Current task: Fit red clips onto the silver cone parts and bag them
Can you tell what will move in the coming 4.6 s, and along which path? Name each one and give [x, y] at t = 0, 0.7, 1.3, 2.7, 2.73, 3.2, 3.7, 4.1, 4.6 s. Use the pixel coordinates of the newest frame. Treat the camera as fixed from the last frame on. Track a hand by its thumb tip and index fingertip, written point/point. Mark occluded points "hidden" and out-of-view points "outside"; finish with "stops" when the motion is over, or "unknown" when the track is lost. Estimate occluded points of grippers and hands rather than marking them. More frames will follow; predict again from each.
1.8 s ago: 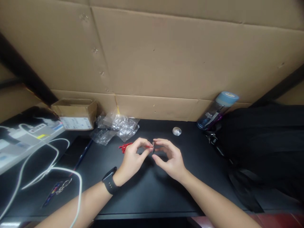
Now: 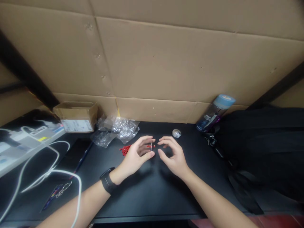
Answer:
silver cone part: hidden hidden hidden [175, 133] [175, 133] [176, 131] [172, 129] [157, 139] [150, 147]
red clip: hidden hidden hidden hidden hidden hidden [133, 145] [149, 151] [150, 148]
left hand: [154, 153]/[152, 139] [153, 155]/[155, 144] [155, 160]/[161, 152] [126, 160]/[132, 156] [126, 160]/[131, 156] [128, 156]/[130, 156] [133, 147]/[135, 146] [149, 152]/[150, 149] [149, 150]/[150, 150]
right hand: [159, 151]/[158, 145] [163, 147]/[162, 147] [160, 144]/[159, 145] [176, 135]/[176, 129] [176, 135]/[176, 129] [177, 134]/[177, 129] [174, 131]/[175, 129] [162, 141]/[158, 137] [151, 158]/[154, 143]

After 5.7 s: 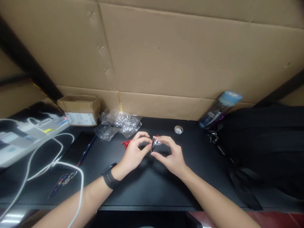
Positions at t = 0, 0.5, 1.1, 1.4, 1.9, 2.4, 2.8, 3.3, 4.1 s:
silver cone part: [153, 145] [154, 144] [152, 146] [154, 146] [154, 144] [155, 148] [153, 150] [164, 143] [164, 142]
red clip: hidden [151, 145] [150, 144] [150, 143] [150, 143] [151, 149] [158, 147] [168, 143] [169, 141]
left hand: [151, 144]/[153, 146] [153, 145]/[155, 144] [150, 145]/[152, 146] [152, 145]/[154, 144] [154, 150]/[154, 136] [156, 157]/[159, 144] [155, 155]/[156, 146] [155, 160]/[163, 151] [159, 163]/[163, 153]
right hand: [153, 154]/[156, 140] [154, 153]/[158, 138] [153, 153]/[156, 141] [154, 152]/[158, 139] [158, 150]/[157, 142] [159, 148]/[156, 147] [163, 146]/[162, 146] [169, 142]/[170, 143] [167, 144]/[166, 140]

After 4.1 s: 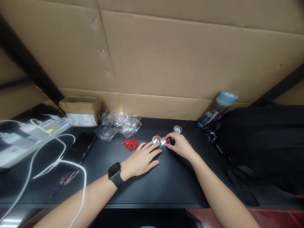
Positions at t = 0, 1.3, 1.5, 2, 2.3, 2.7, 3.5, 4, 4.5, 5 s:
silver cone part: [156, 140] [156, 140] [160, 140] [161, 134] [159, 138] [158, 137] [164, 142] stops
silver cone part: [164, 141] [165, 137] [165, 137] [166, 130] [161, 135] [159, 136] [164, 139] stops
red clip: [168, 141] [168, 136] [168, 135] [168, 131] [163, 137] [164, 137] [167, 139] stops
small clear plastic bag: hidden hidden hidden hidden hidden hidden [124, 118] [115, 118] [122, 115] [143, 125]
left hand: [159, 162]/[163, 152] [144, 136]/[150, 132] [157, 136]/[162, 134] [158, 132]/[158, 133] [158, 136]/[158, 137] [158, 136]/[158, 136] [128, 116]/[130, 114] [117, 121]/[112, 124] [118, 121]/[116, 123] [136, 128]/[134, 130]
right hand: [167, 143]/[165, 140] [168, 139]/[166, 133] [167, 138]/[166, 136] [170, 132]/[168, 131] [163, 139]/[161, 138] [162, 142]/[158, 134] [163, 145]/[159, 136] stops

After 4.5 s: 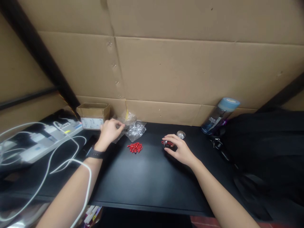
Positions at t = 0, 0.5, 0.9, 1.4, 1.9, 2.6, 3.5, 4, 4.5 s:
silver cone part: [165, 144] [166, 143] [171, 139] [167, 142] [162, 151] [162, 149] [160, 148] stops
red clip: [163, 142] [163, 142] [168, 138] hidden hidden hidden hidden hidden hidden
silver cone part: [167, 144] [167, 143] [172, 139] [167, 142] [163, 151] [163, 148] [161, 148] stops
red clip: [170, 143] [170, 143] [175, 140] [172, 142] [167, 150] [165, 148] hidden hidden hidden
small clear plastic bag: [128, 120] [147, 129] [157, 147] [160, 145] [156, 156] [155, 161] [156, 158] [155, 154] [158, 146]
left hand: [124, 125]/[123, 127] [140, 131]/[139, 134] [152, 146]/[147, 152] [155, 152]/[161, 147] [154, 162]/[160, 151] [157, 152]/[159, 154] [158, 149]/[159, 149] [156, 145]/[156, 144] [155, 143]/[152, 137]
right hand: [167, 148]/[162, 141] [167, 148]/[163, 139] [171, 144]/[168, 135] [168, 147]/[166, 137] [165, 158]/[161, 146] [163, 156]/[159, 146] [163, 148]/[160, 144] [167, 147]/[161, 142] [164, 147]/[166, 135]

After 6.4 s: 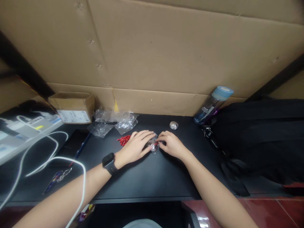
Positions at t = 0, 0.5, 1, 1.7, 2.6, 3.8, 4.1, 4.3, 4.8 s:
silver cone part: [154, 146] [152, 136] [150, 128] [147, 118] stops
silver cone part: [154, 146] [152, 136] [150, 128] [147, 118] stops
small clear plastic bag: [154, 145] [154, 141] [150, 128] [149, 118] stops
silver cone part: hidden hidden hidden [173, 124] [173, 125] [159, 133] [157, 134] stops
red clip: hidden hidden hidden hidden hidden hidden [130, 140] [130, 140] [139, 145]
left hand: [153, 147]/[156, 137] [154, 147]/[156, 142] [122, 123]/[125, 123] [129, 134]/[131, 134] [129, 134]/[131, 134] [128, 135]/[130, 138] [132, 141]/[133, 142] [134, 142]/[134, 143] [141, 146]/[141, 143]
right hand: [159, 142]/[155, 142] [163, 150]/[152, 143] [159, 134]/[153, 127] [173, 125]/[170, 119] [174, 126]/[173, 120] [161, 136]/[159, 129] [160, 137]/[156, 131] stops

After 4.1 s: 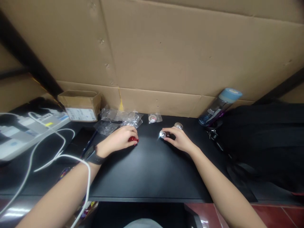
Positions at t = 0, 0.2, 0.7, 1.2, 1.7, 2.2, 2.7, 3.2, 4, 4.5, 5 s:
silver cone part: [162, 134] [162, 134] [162, 135] [161, 137] [156, 139] [155, 140] [155, 140] [154, 139] [152, 139] stops
red clip: [135, 139] [135, 140] [144, 145] [148, 145] [153, 140] [153, 141] [153, 141] [153, 140] [149, 140] [150, 140] [156, 138]
left hand: [137, 141]/[138, 141] [139, 141]/[139, 143] [146, 146]/[146, 144] [149, 143]/[148, 145] [151, 140]/[152, 139] [152, 140]/[153, 140] [153, 139]/[153, 141] [153, 139]/[153, 140] [154, 144]/[151, 130] [154, 146]/[154, 134] [153, 146]/[154, 134]
right hand: [165, 138]/[161, 131] [164, 138]/[161, 132] [164, 140]/[161, 130] [163, 143]/[160, 130] [157, 146]/[158, 129] [155, 148]/[156, 130] [155, 148]/[157, 130] [155, 146]/[158, 129] [155, 145]/[153, 134] [157, 141]/[155, 139] [161, 139]/[159, 139]

